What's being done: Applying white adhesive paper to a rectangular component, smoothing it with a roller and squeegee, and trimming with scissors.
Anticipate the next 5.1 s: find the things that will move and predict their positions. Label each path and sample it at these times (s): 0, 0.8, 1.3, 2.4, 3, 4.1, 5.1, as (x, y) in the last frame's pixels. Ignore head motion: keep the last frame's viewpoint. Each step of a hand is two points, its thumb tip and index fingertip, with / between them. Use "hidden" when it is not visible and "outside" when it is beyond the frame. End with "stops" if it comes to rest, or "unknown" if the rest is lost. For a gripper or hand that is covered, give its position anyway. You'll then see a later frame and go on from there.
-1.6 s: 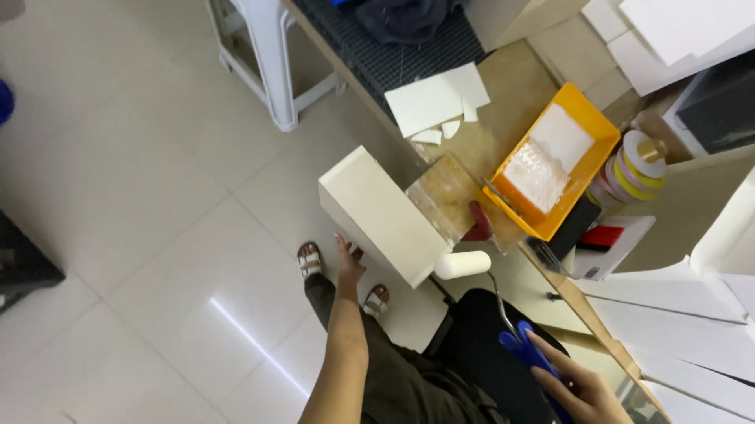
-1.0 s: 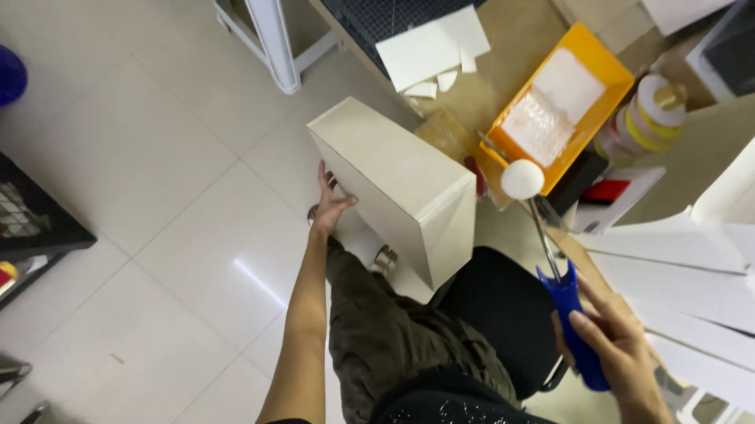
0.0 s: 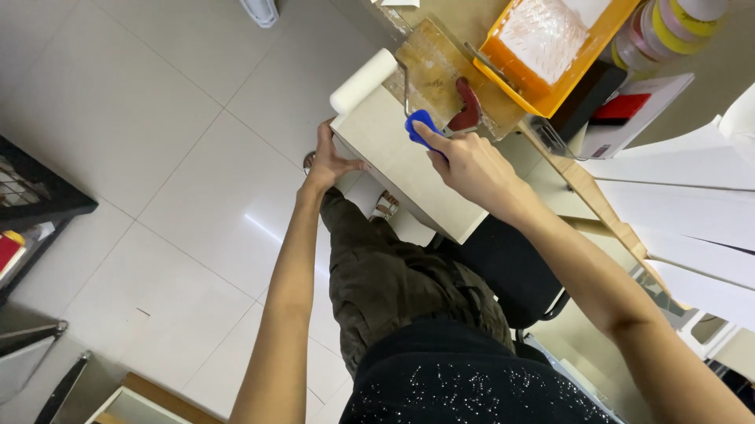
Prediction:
paint roller with blue handle: (412, 115) (545, 242) (479, 214) (550, 85) (524, 99) (531, 105) (531, 105)
beige rectangular box: (407, 167) (412, 158) (414, 157) (423, 157) (397, 126) (425, 156) (425, 156)
long white paper strip: hidden hidden hidden (559, 385) (559, 385) (522, 383) (413, 241)
left hand: (372, 167)/(342, 119) (375, 165)/(345, 121) (376, 163)/(345, 121) (350, 153)/(386, 79) (318, 116)/(356, 53) (339, 228)/(341, 188) (320, 131)/(332, 124)
right hand: (438, 160)/(422, 133) (572, 275)/(554, 245) (501, 251)/(481, 223) (532, 117)/(565, 90) (490, 130)/(518, 110) (532, 400)/(538, 410) (470, 280)/(470, 276)

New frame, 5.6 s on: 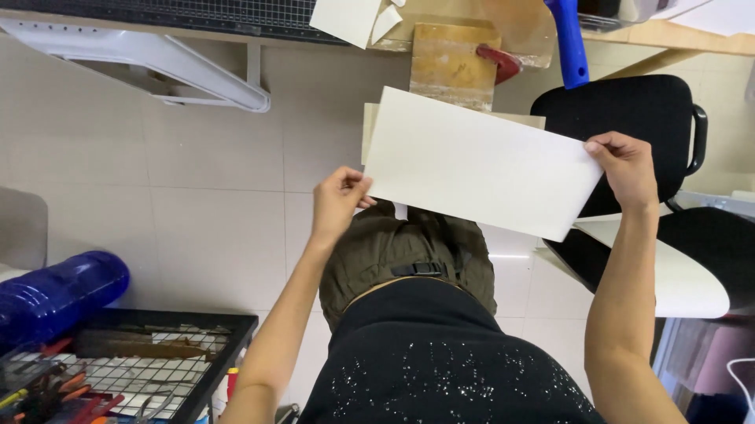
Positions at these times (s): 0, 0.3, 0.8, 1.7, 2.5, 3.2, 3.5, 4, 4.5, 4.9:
long white paper strip: (481, 165) (473, 145) (460, 134) (454, 132) (453, 137) (459, 142) (470, 140) (462, 136) (468, 143) (475, 143)
left hand: (369, 179)/(365, 182) (367, 172)/(364, 178) (360, 165)/(358, 172) (365, 162)/(360, 171) (362, 162)/(360, 171) (373, 131)/(368, 141) (384, 132)/(380, 135) (350, 134)/(355, 122) (417, 128)/(390, 97) (444, 177)/(446, 117)
right hand: (589, 143)/(585, 145) (569, 111)/(569, 115) (550, 99)/(556, 104) (532, 176)/(518, 179) (528, 178)/(526, 179) (422, 142)/(436, 113) (406, 150)/(426, 108) (405, 148)/(424, 106) (417, 153)/(429, 115) (511, 152)/(536, 119)

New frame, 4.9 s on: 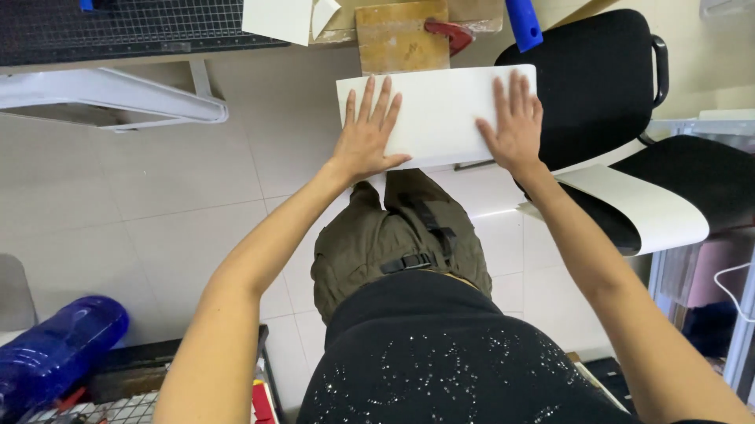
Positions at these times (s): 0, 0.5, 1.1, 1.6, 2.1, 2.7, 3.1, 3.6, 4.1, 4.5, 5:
long white paper strip: (436, 118) (439, 115) (445, 107) (448, 109) (447, 109) (443, 101) stops
small blue squeegee: (86, 5) (86, 5) (86, 5) (86, 5) outside outside outside (327, 110) (385, 99) (369, 107) (346, 91)
left hand: (413, 157)/(402, 95) (419, 164)/(432, 126) (352, 147)/(347, 156) (350, 152)/(340, 155) (351, 153)/(343, 154) (243, 112)/(244, 121) outside (306, 118)/(311, 122) (365, 114)/(361, 118) (365, 116)/(363, 119) (372, 128)/(368, 121)
right hand: (475, 118)/(494, 78) (487, 155)/(492, 116) (543, 149)/(519, 152) (533, 131)/(534, 126) (532, 130)/(536, 125) (452, 143)/(463, 143) (346, 117)/(352, 106) (332, 117)/(336, 108) (406, 119)/(407, 99) (390, 110)/(388, 87) (360, 89)/(340, 81)

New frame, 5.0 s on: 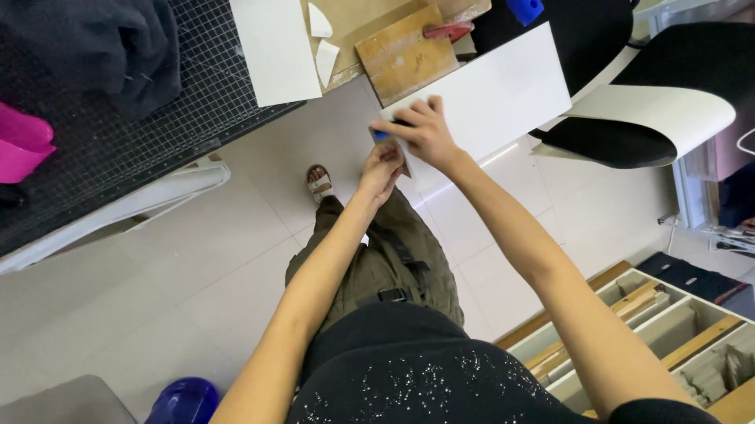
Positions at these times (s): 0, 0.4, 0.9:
small blue squeegee: (385, 132) (451, 99) (378, 122)
left hand: (405, 149)/(398, 143) (417, 146)/(386, 139) (418, 136)/(380, 119)
right hand: (397, 125)/(378, 126) (455, 101)/(447, 89) (378, 125)/(369, 108)

